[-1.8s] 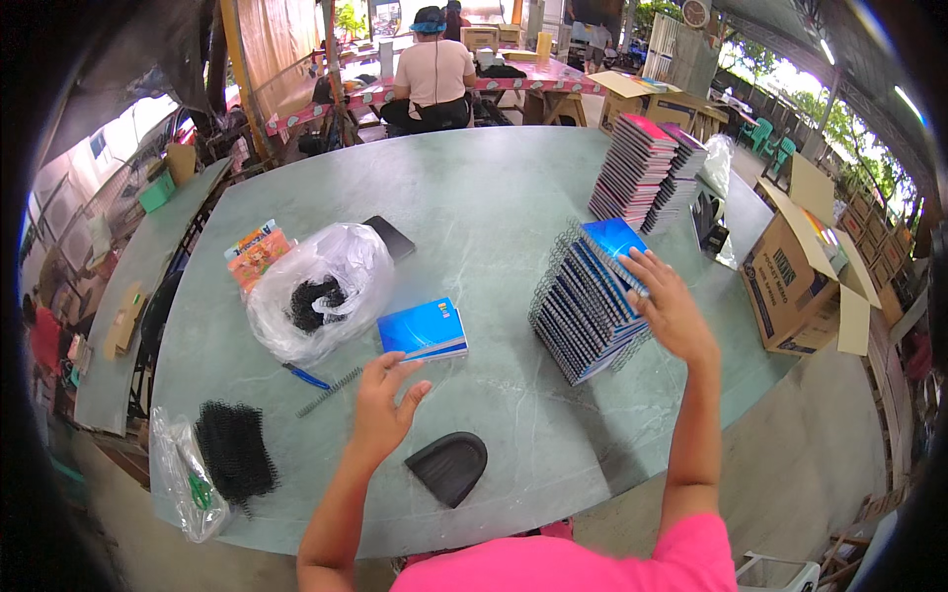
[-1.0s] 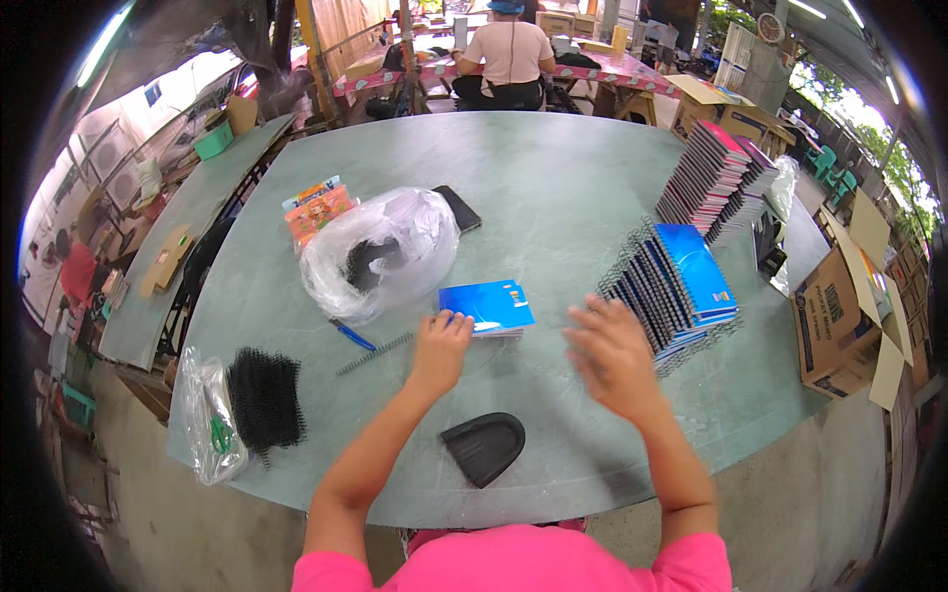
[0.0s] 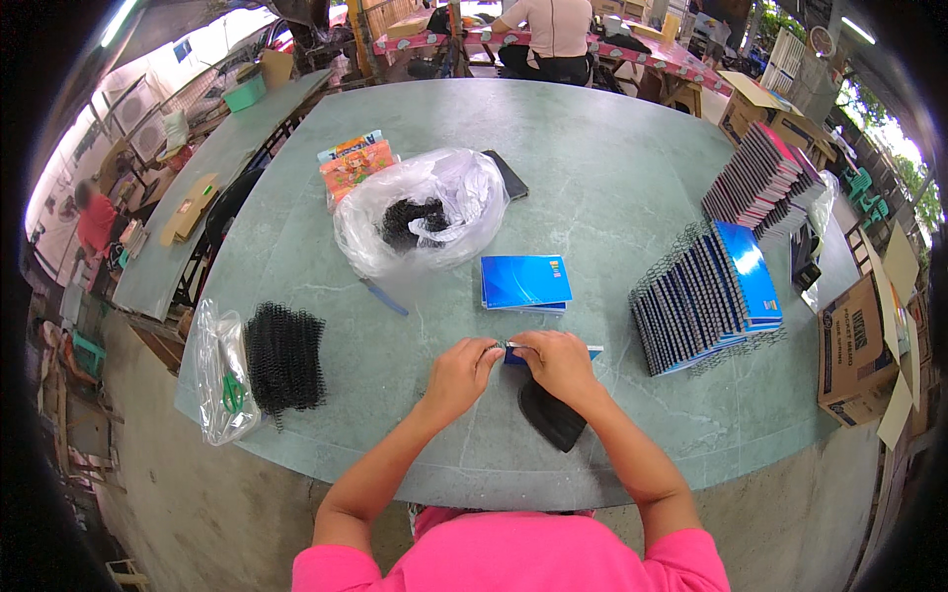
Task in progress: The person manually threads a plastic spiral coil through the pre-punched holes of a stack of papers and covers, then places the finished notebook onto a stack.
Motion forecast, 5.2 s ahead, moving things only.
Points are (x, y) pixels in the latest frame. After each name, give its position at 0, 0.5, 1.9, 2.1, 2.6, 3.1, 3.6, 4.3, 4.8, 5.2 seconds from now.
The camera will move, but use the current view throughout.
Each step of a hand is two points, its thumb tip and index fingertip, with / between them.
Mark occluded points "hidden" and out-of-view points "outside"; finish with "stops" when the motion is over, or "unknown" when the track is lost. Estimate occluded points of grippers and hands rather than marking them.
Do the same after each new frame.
blue notebook: (551, 354) (551, 362) (561, 340) (553, 338) (543, 343) (544, 346) (545, 350) (528, 356) stops
black rubber pad: (552, 417) (552, 417) (552, 417) (572, 415) (531, 326) (547, 335) (546, 332) (521, 434) stops
black spiral coil: (462, 351) (459, 360) (479, 336) (473, 334) (506, 330) (529, 329) (542, 337) (519, 349) stops
left hand: (497, 356)/(491, 346) (483, 369)/(479, 356) (517, 370)/(503, 354) (540, 404)/(531, 384) (488, 338)/(490, 321) (502, 337)/(511, 318) (512, 329)/(517, 312) (530, 364)/(539, 351) (550, 371)/(557, 357) (534, 359)/(539, 345)
right hand: (518, 353)/(515, 345) (509, 357)/(511, 349) (517, 343)/(520, 328) (526, 339)/(527, 324) (543, 350)/(542, 339) (543, 357)/(539, 343) (537, 361)/(532, 345) (526, 369)/(521, 353) (534, 367)/(529, 361) (535, 359)/(540, 355)

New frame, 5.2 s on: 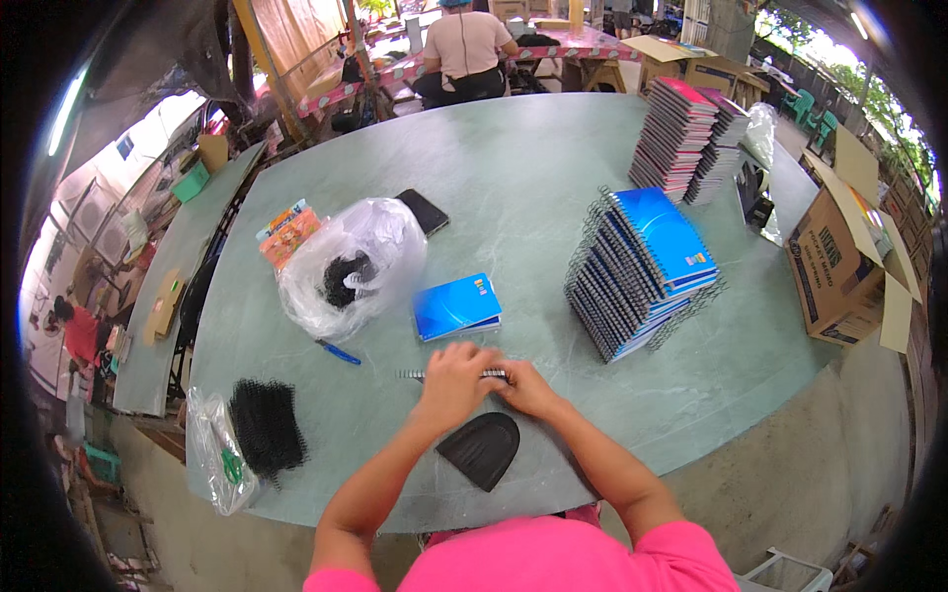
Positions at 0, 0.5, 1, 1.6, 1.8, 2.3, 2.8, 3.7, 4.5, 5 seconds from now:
blue notebook: (467, 376) (579, 284) (670, 228) (644, 225) (661, 227) stops
blue notebook: (456, 305) (456, 305) (456, 305) (454, 304) (457, 309) (504, 371) (497, 367) (482, 363) stops
black spiral coil: (453, 374) (627, 263) (644, 237) (621, 228) (636, 237) stops
black spiral coil: hidden hidden hidden hidden hidden hidden (299, 378) (403, 397) (399, 391) (405, 375)
left hand: (479, 377)/(480, 362) (496, 398)/(488, 364) (481, 398)/(481, 381) (438, 339)/(433, 316) (450, 362)/(450, 340) (293, 403)/(284, 411) (319, 393)/(306, 386) (432, 386)/(430, 378) (429, 378)/(424, 367) (422, 375)/(411, 375)
right hand: (485, 376)/(490, 370) (610, 293)/(621, 249) (696, 223)/(685, 212) (639, 255)/(638, 211) (508, 357)/(496, 326) (488, 378)/(489, 374) (480, 374)/(480, 368) (457, 374)/(452, 362) (446, 375)/(446, 363) (444, 372)/(441, 358)

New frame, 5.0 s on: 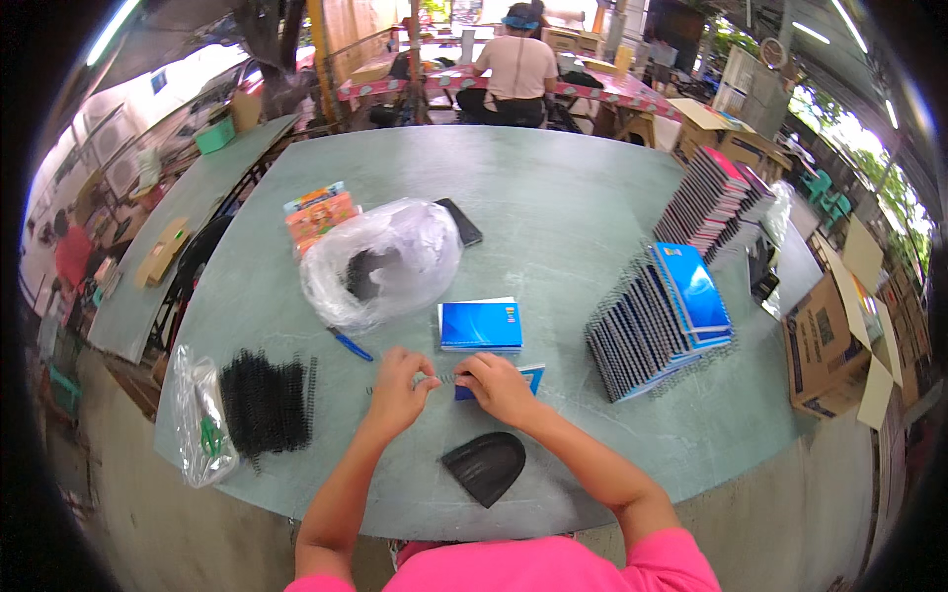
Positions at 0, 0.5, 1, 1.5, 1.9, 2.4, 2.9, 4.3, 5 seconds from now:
blue notebook: (499, 382) (503, 392) (499, 394) (502, 386) (495, 384) (506, 390) (491, 391) (617, 289) (695, 286)
black rubber pad: (486, 466) (452, 393) (437, 373) (461, 380) (477, 416) (499, 417) (491, 469) stops
black spiral coil: (421, 382) (442, 387) (436, 379) (453, 374) (451, 368) (469, 378) (474, 387) (616, 301) (668, 285)
left hand: (438, 385)/(426, 383) (444, 392)/(442, 360) (438, 381)/(441, 358) (454, 384)/(455, 361) (468, 392)/(476, 371) (489, 390)/(493, 370) (503, 412)/(504, 394) (454, 353)/(444, 325) (488, 388)/(490, 372)
right hand: (459, 386)/(459, 371) (511, 394)/(509, 382) (508, 394)/(507, 380) (504, 391)/(504, 379) (498, 398)/(495, 385) (496, 401)/(488, 388) (491, 404)/(485, 393) (650, 346)/(637, 320) (669, 319)/(677, 295)

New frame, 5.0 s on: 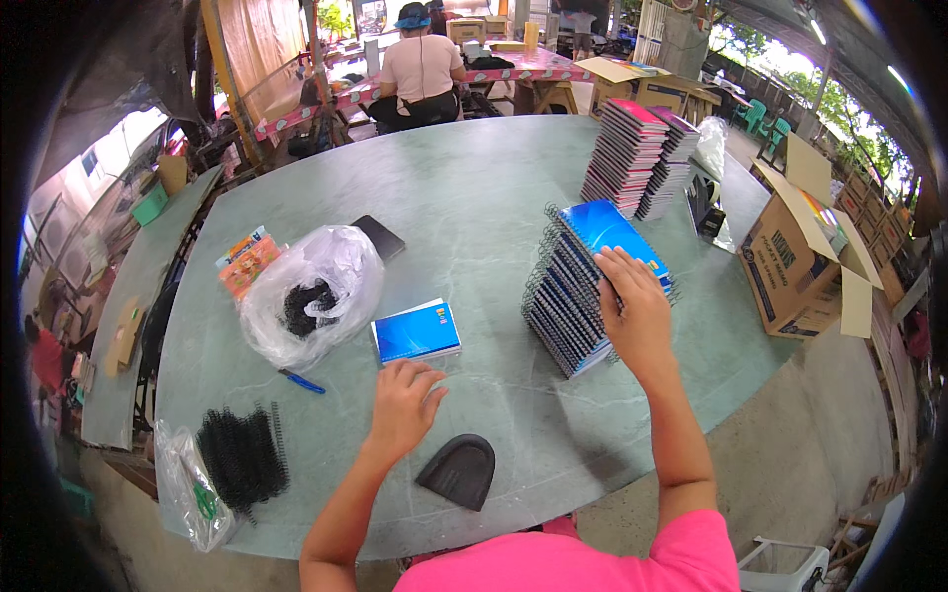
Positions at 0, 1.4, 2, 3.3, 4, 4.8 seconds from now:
blue notebook: (416, 332) (444, 396) (445, 394) (441, 386) (444, 384) (444, 379)
black rubber pad: (459, 471) (459, 471) (459, 471) (460, 470) (343, 397) (393, 409)
black spiral coil: hidden (370, 432) (369, 436) (373, 399) (381, 386) (391, 369)
left hand: (435, 394)/(432, 378) (390, 434)/(386, 408) (397, 419)/(392, 416) (450, 456)/(446, 434) (307, 387)/(288, 360) (383, 394)/(380, 372)
right hand: (596, 283)/(599, 257) (411, 412)/(415, 403) (404, 406)/(413, 399) (391, 410)/(383, 393) (440, 415)/(423, 397) (454, 380)/(454, 373)

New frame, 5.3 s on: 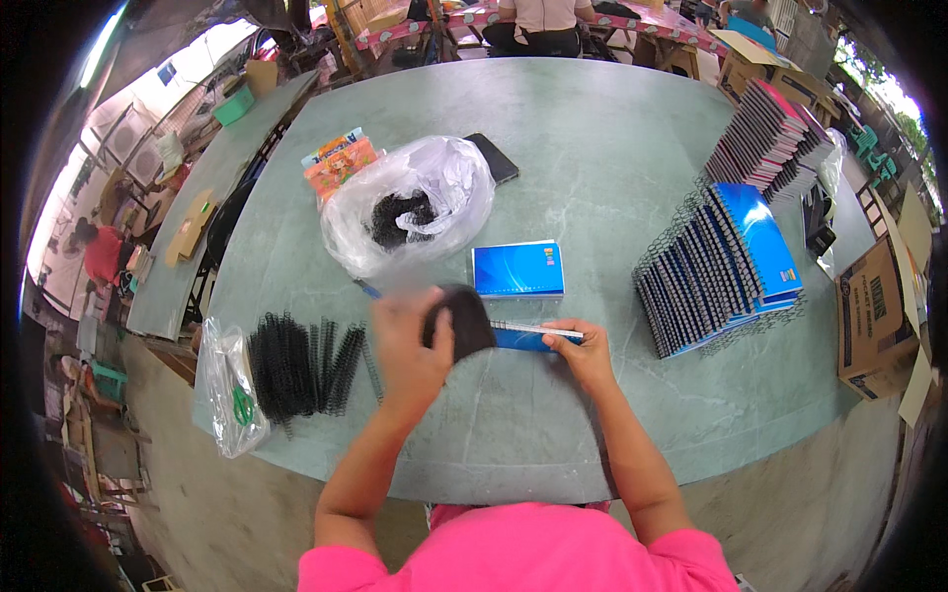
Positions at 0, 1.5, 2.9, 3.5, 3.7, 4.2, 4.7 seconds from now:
blue notebook: (530, 337) (512, 345) (495, 349) (534, 330) (556, 324) (753, 227) (757, 232)
black rubber pad: (461, 321) (521, 411) (505, 434) stops
black spiral coil: (467, 321) (493, 332) (491, 338) (522, 322) (576, 344) (727, 225) (733, 231)
left hand: (454, 329)/(451, 303) (521, 400)/(517, 376) (542, 360)/(545, 348) (497, 352)/(502, 331) (547, 393)/(562, 365) (531, 388)/(546, 369) (504, 334)/(508, 321)
right hand: (541, 338)/(541, 329) (524, 356)/(519, 336) (535, 360)/(530, 353) (562, 331)/(568, 318) (564, 335)/(573, 303) (773, 227)/(768, 208) (787, 228)/(784, 203)

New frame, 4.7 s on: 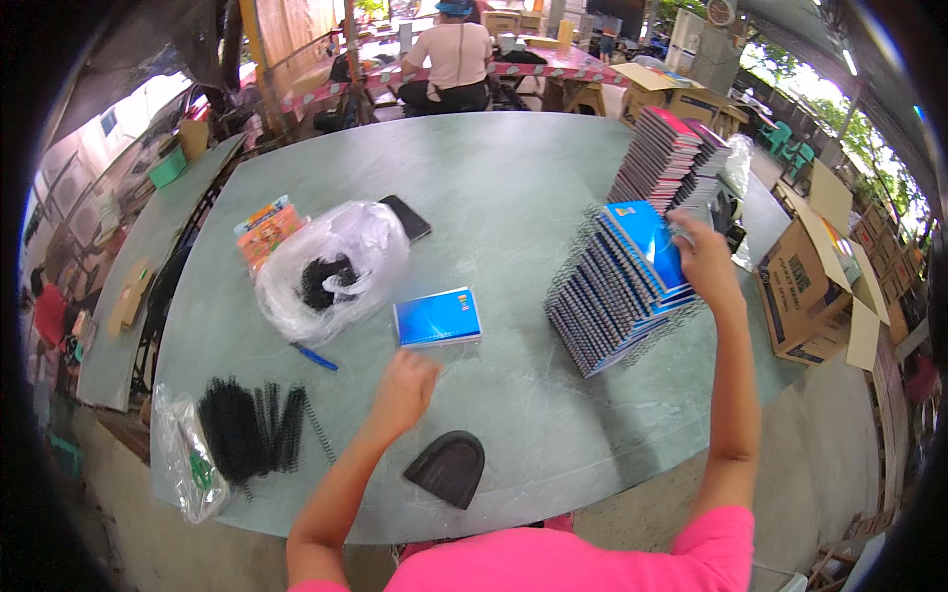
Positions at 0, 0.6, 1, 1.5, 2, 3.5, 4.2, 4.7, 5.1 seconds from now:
blue notebook: (438, 317) (482, 376) (463, 379) (463, 376) (467, 374) (461, 383) (462, 383) (460, 389) (455, 390)
black rubber pad: (447, 468) (447, 468) (447, 468) (447, 468) (447, 468) (447, 468) (409, 393) (400, 374) (448, 449)
black spiral coil: (320, 432) (320, 432) (326, 428) (392, 424) (377, 405) (373, 395) (386, 380) (405, 377) (408, 382)
left hand: (431, 378)/(433, 366) (414, 391)/(406, 387) (334, 410)/(317, 401) (378, 387)/(366, 376) (407, 388)/(405, 378) (403, 392)/(398, 386) (412, 396)/(409, 376) (400, 378)/(402, 360) (430, 412)/(421, 398)
right hand: (679, 234)/(674, 212) (470, 388)/(467, 373) (435, 384)/(433, 375) (433, 380)/(431, 371) (426, 387)/(437, 379) (419, 390)/(420, 376) (471, 383)/(468, 371) (463, 392)/(459, 380) (468, 395)/(463, 380)

